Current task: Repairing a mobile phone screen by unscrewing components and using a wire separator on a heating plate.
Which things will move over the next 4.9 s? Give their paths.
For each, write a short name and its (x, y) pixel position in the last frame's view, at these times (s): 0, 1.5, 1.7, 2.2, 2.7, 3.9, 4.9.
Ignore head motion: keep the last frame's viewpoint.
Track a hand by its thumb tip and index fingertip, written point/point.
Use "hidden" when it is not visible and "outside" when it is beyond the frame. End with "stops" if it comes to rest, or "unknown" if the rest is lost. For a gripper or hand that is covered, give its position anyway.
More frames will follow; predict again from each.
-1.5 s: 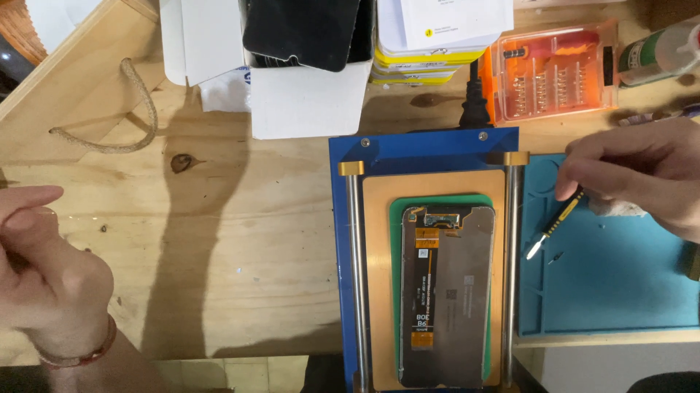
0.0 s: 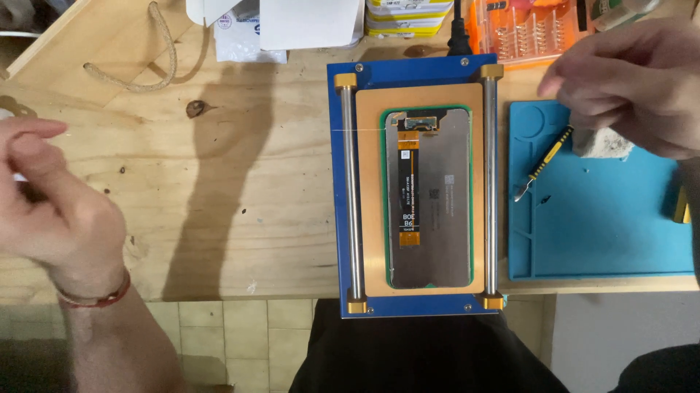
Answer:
phone screen with flex cable: (428, 199) (428, 199) (428, 199) (428, 199) (428, 199) (428, 199) (428, 181)
small white spool of wire: hidden hidden hidden (186, 183) (177, 198) (188, 195) (327, 177)
left hand: (36, 137)/(74, 136) (99, 140)/(128, 137) (175, 152)/(191, 151) (206, 177)/(225, 169) (197, 195)/(214, 190) (214, 200)/(218, 182) (321, 199)/(301, 143)
right hand: (566, 71)/(536, 93) (539, 90)/(518, 111) (525, 99)/(511, 109) (503, 117)/(498, 117) (515, 169)/(501, 143) (541, 131)/(549, 106) (440, 124)/(445, 124)

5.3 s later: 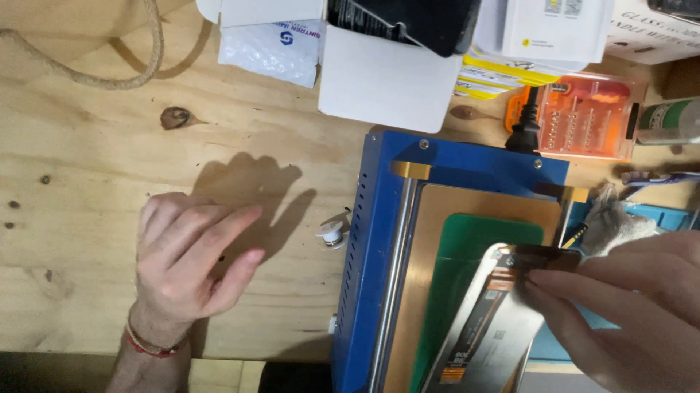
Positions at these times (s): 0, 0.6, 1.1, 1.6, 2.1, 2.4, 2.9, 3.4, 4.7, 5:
black and yellow metal pry tool: (576, 234) hidden hidden hidden hidden hidden hidden hidden (549, 273) (657, 278)
phone screen with flex cable: (494, 333) (543, 352) (546, 348) (544, 347) (516, 333) (483, 319) (475, 312) (475, 317) stops
small white spool of wire: (331, 234) (331, 234) (331, 234) (321, 238) (229, 260) (183, 310) (174, 315) (134, 349) stops
left hand: (260, 252)/(256, 215) (241, 229)/(239, 214) (327, 271)/(328, 230) (319, 268)/(318, 257) (197, 275)/(221, 284) (153, 304)/(182, 310) (95, 343)/(140, 340) (31, 323)/(101, 317) outside/(81, 268) (116, 331)/(73, 307)
right hand: (526, 285)/(541, 273) (620, 324)/(610, 303) (616, 309)/(623, 301) (629, 334)/(631, 315) (571, 279)/(581, 287) (512, 260)/(529, 253) (500, 252)/(510, 251) (498, 254)/(506, 252) (576, 271)/(559, 260) (652, 297)/(605, 258)

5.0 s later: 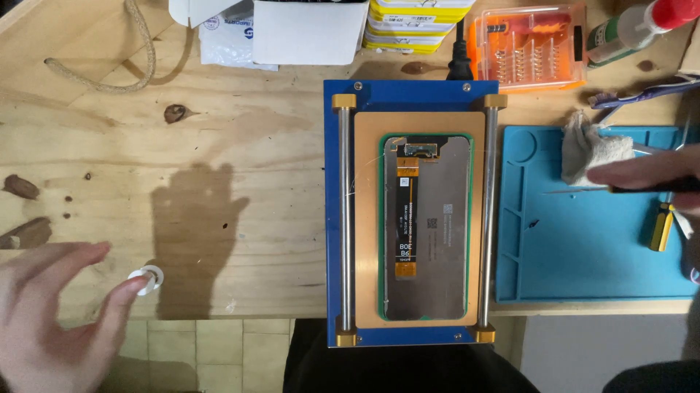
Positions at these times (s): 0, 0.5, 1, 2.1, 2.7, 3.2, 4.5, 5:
black and yellow metal pry tool: (645, 188) (509, 155) (496, 180) (479, 178) (510, 155) (512, 223) (526, 222) (596, 188)
left hand: (140, 271)/(105, 247) (219, 270)/(190, 237) (257, 328)/(249, 284) (349, 358)/(317, 309) (462, 326)/(403, 206) (404, 241)/(415, 194) (435, 252)/(406, 198) (423, 297)/(393, 223)
right hand: (642, 207)/(590, 180) (477, 182)/(480, 162) (472, 190)/(464, 162) (446, 168)/(456, 151) (456, 168)/(463, 152) (521, 217)/(447, 184) (517, 222)/(497, 191) (576, 189)/(575, 188)

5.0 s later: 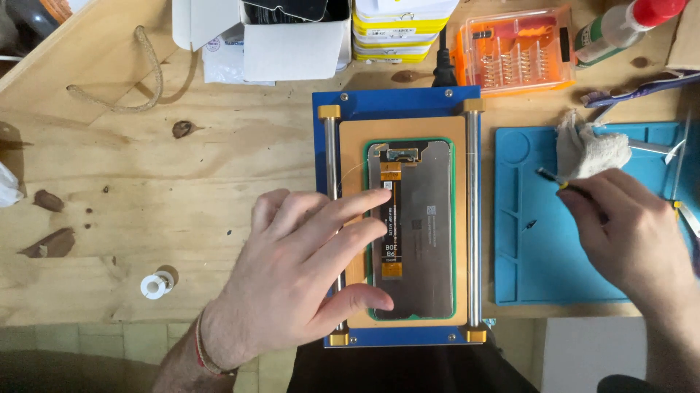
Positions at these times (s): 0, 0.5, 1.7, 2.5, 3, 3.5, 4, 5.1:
black and yellow metal pry tool: (582, 193) (552, 190) stops
left hand: (398, 302)/(373, 233) (461, 281)/(408, 191) (414, 224)/(364, 220) (335, 273)/(341, 274) (363, 236)/(350, 278) (352, 262)/(338, 277) (358, 329)/(346, 325) (206, 294)/(192, 282)
right hand: (569, 194)/(570, 192) (555, 201)/(544, 184) (544, 273)/(509, 244) (532, 333)/(520, 296) (482, 199)/(440, 180) (469, 253)/(437, 230) (550, 351)/(514, 310) (595, 204)/(581, 223)

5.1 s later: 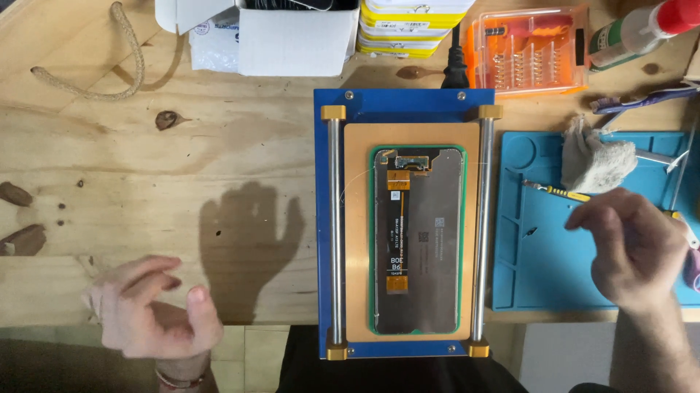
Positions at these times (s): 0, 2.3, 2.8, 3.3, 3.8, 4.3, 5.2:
left hand: (193, 292)/(178, 278) outside unknown
right hand: (603, 203)/(586, 222) (556, 151)/(568, 139) (149, 310)/(123, 263) outside (83, 384)/outside outside (81, 327)/(145, 371)

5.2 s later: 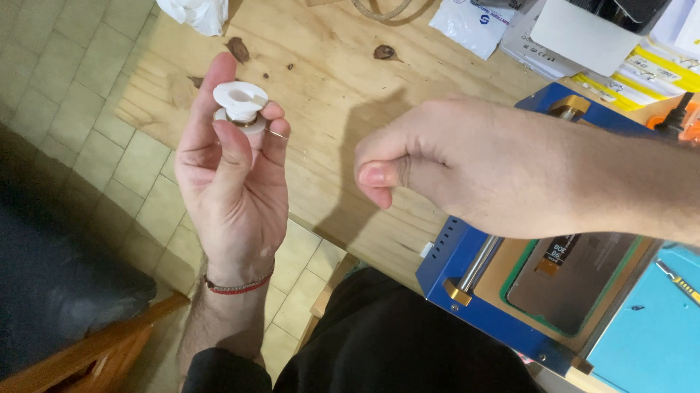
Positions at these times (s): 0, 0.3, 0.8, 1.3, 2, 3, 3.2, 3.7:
small white spool of wire: (241, 108) (248, 98) (239, 117) (343, 145) (365, 152) (361, 106) (356, 109) (395, 153)
left hand: (227, 124)/(223, 68) (233, 120)/(220, 65) (243, 146)/(234, 82) (357, 163)/(338, 122) (372, 160)/(366, 130) (358, 121)/(347, 95) (343, 129)/(341, 97) (392, 156)/(394, 133)
right hand: (370, 161)/(401, 217) (377, 155)/(407, 209) (374, 149)/(408, 199) (362, 138)/(374, 204) (372, 128)/(406, 178) (413, 152)/(402, 173) (426, 142)/(422, 167) (407, 126)/(440, 166)

